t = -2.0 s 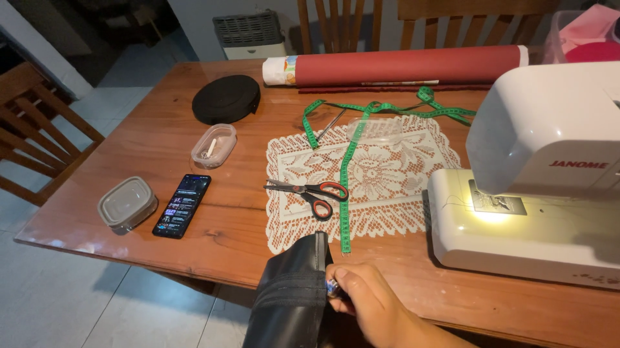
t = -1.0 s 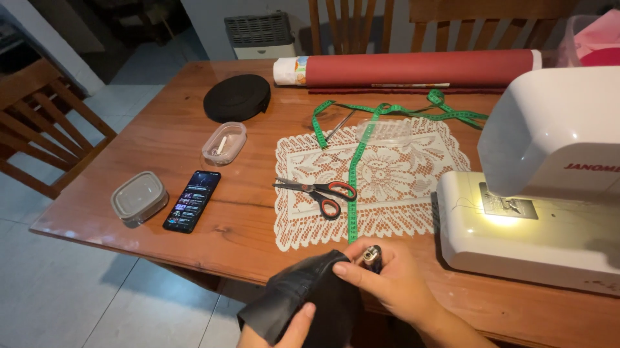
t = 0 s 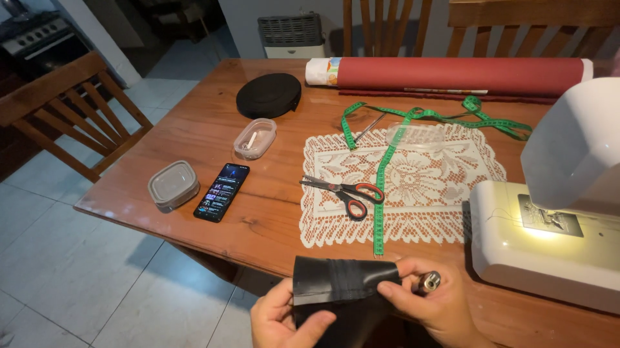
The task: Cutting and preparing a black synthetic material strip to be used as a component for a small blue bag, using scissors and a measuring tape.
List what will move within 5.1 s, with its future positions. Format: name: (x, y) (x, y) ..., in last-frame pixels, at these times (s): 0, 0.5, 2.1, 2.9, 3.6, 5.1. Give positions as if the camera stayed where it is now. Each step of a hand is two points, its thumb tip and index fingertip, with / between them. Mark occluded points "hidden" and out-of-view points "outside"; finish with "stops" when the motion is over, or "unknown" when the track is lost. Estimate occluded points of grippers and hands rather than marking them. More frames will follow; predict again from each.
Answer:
black synthetic strip with zipper: (341, 283) (339, 278) (262, 285) (240, 260) (372, 213) (400, 192)
blue and yellow lighter: (427, 282) (420, 286) (319, 176) (326, 181) stops
white Janome sewing machine: (570, 193) (570, 193) (570, 193) (570, 193) (570, 193) outside
left hand: (332, 304)/(324, 283) (321, 290)/(320, 286) (268, 300)/(251, 273) (179, 328)/(166, 275) (242, 202)/(251, 159) (466, 273)/(449, 213)
right hand: (380, 287)/(384, 285) (379, 284)/(387, 291) (287, 198)/(296, 192) (343, 243)/(324, 230) (399, 175)/(393, 188) outside

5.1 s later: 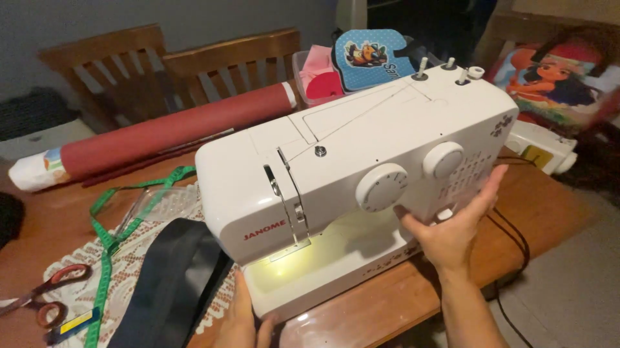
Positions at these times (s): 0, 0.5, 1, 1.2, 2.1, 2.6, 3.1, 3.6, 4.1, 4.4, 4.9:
black synthetic strip with zipper: (172, 285) (172, 285) (159, 337) (174, 335) outside outside outside outside (204, 340) stops
white Janome sewing machine: (354, 189) (387, 172) (323, 215) stops
left hand: (274, 319)/(236, 271) (328, 285)/(289, 246) outside/(144, 344) outside outside outside outside outside outside/(187, 342) outside/(186, 325) outside/(187, 325)

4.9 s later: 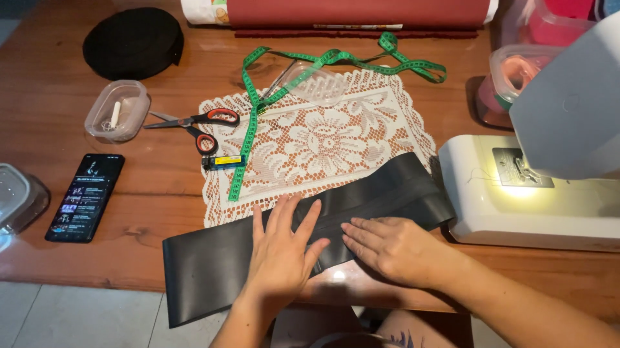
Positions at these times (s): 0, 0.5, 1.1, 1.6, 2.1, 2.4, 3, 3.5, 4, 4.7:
black synthetic strip with zipper: (327, 224) (328, 230) (310, 237) (304, 239) (312, 238) (309, 242) (323, 258) (339, 239) (320, 231) (311, 200)
left hand: (329, 245)/(318, 204) (324, 248)/(318, 208) (295, 241)/(287, 198) (194, 259)/(187, 225) (228, 240)/(219, 211) (231, 246)/(215, 224) (314, 250)/(335, 233) (314, 269)/(342, 249) (294, 273)/(319, 245) (307, 261)/(322, 227)
right hand: (360, 254)/(346, 239) (341, 225)/(335, 187) (332, 235)/(312, 204) (334, 236)/(314, 204) (333, 237)/(315, 205) (333, 239)/(315, 208) (334, 238)/(316, 209) (368, 218)/(378, 180) (361, 186)/(356, 160) (307, 140)/(299, 118)

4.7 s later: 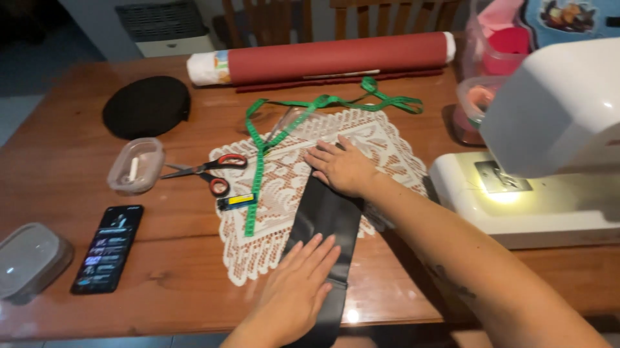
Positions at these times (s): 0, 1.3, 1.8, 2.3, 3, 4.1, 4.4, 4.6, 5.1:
black synthetic strip with zipper: (325, 227) (334, 226) (356, 257) (345, 251) (349, 250) (352, 254) (350, 246) (349, 245) (353, 251)
red and black scissors: (205, 170) (437, 252) (440, 344) (442, 341) outside outside outside (411, 342) outside
left hand: (330, 283)/(340, 249) (346, 256)/(337, 223) (356, 237)/(346, 220) (367, 272)/(360, 239) (383, 287)/(366, 241) (391, 305)/(370, 255) stops
right hand: (314, 174)/(304, 155) (419, 293)/(441, 276) outside/(430, 343) outside outside outside outside outside/(409, 342) outside

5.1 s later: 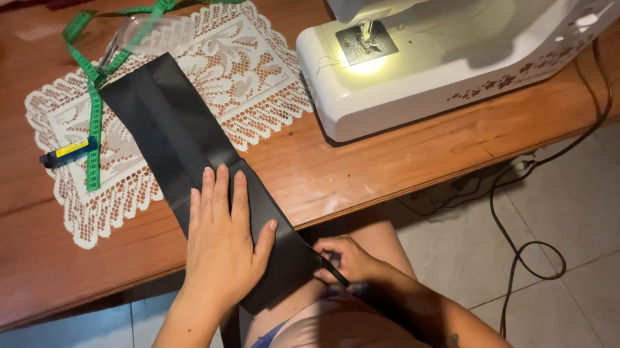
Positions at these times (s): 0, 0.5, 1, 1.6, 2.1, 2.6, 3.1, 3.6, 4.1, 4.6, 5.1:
black synthetic strip with zipper: (211, 174) (214, 184) (214, 187) (220, 192) (222, 190) stops
red and black scissors: (325, 263) (338, 284) (338, 283) (344, 282) stops
left hand: (272, 222)/(239, 175) (274, 225)/(240, 177) (275, 225)/(239, 178) (280, 225)/(244, 179) (286, 229)/(247, 184) (295, 237)/(251, 191) (291, 263)/(260, 199) (294, 270)/(264, 205) (295, 272)/(267, 206) (298, 275)/(269, 208) (303, 282)/(275, 215)
right hand: (315, 272)/(318, 262) (334, 297)/(345, 295) (348, 304)/(358, 310) (355, 308)/(377, 307) (364, 312)/(362, 318) (356, 311)/(359, 316) (366, 316)/(366, 325) (369, 308)/(367, 319) (346, 303)/(358, 304) (352, 310)/(365, 310) (362, 297)/(352, 313)

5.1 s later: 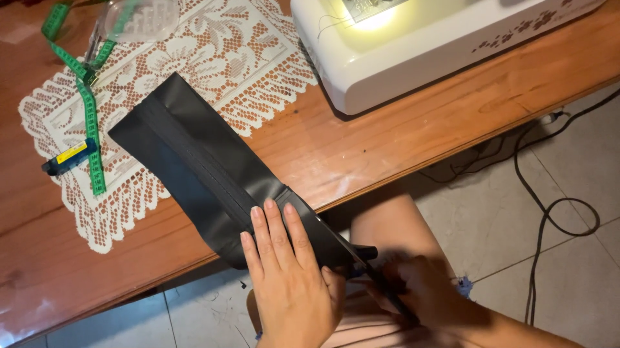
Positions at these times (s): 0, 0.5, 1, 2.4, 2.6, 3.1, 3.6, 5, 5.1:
black synthetic strip with zipper: (232, 187) (233, 187) (223, 180) (246, 208) (245, 209) (247, 208) (244, 210) (249, 210) (249, 210)
red and black scissors: (368, 268) (364, 268) (354, 263) (372, 270) (372, 268) (370, 270) stops
left hand: (326, 272)/(288, 207) (328, 274)/(291, 211) (231, 278)/(236, 272) (276, 264)/(278, 239) (275, 265)/(276, 239) (279, 270)/(275, 243) (280, 271)/(271, 244) (286, 277)/(281, 252) (286, 277)/(282, 253)
right hand: (388, 280)/(379, 297) (376, 292)/(376, 306) (374, 294)/(384, 305) (390, 272)/(399, 281) (377, 296)/(405, 288) (392, 293)/(406, 294) (387, 297)/(404, 296) (370, 297)/(360, 288) (387, 294)/(382, 297)

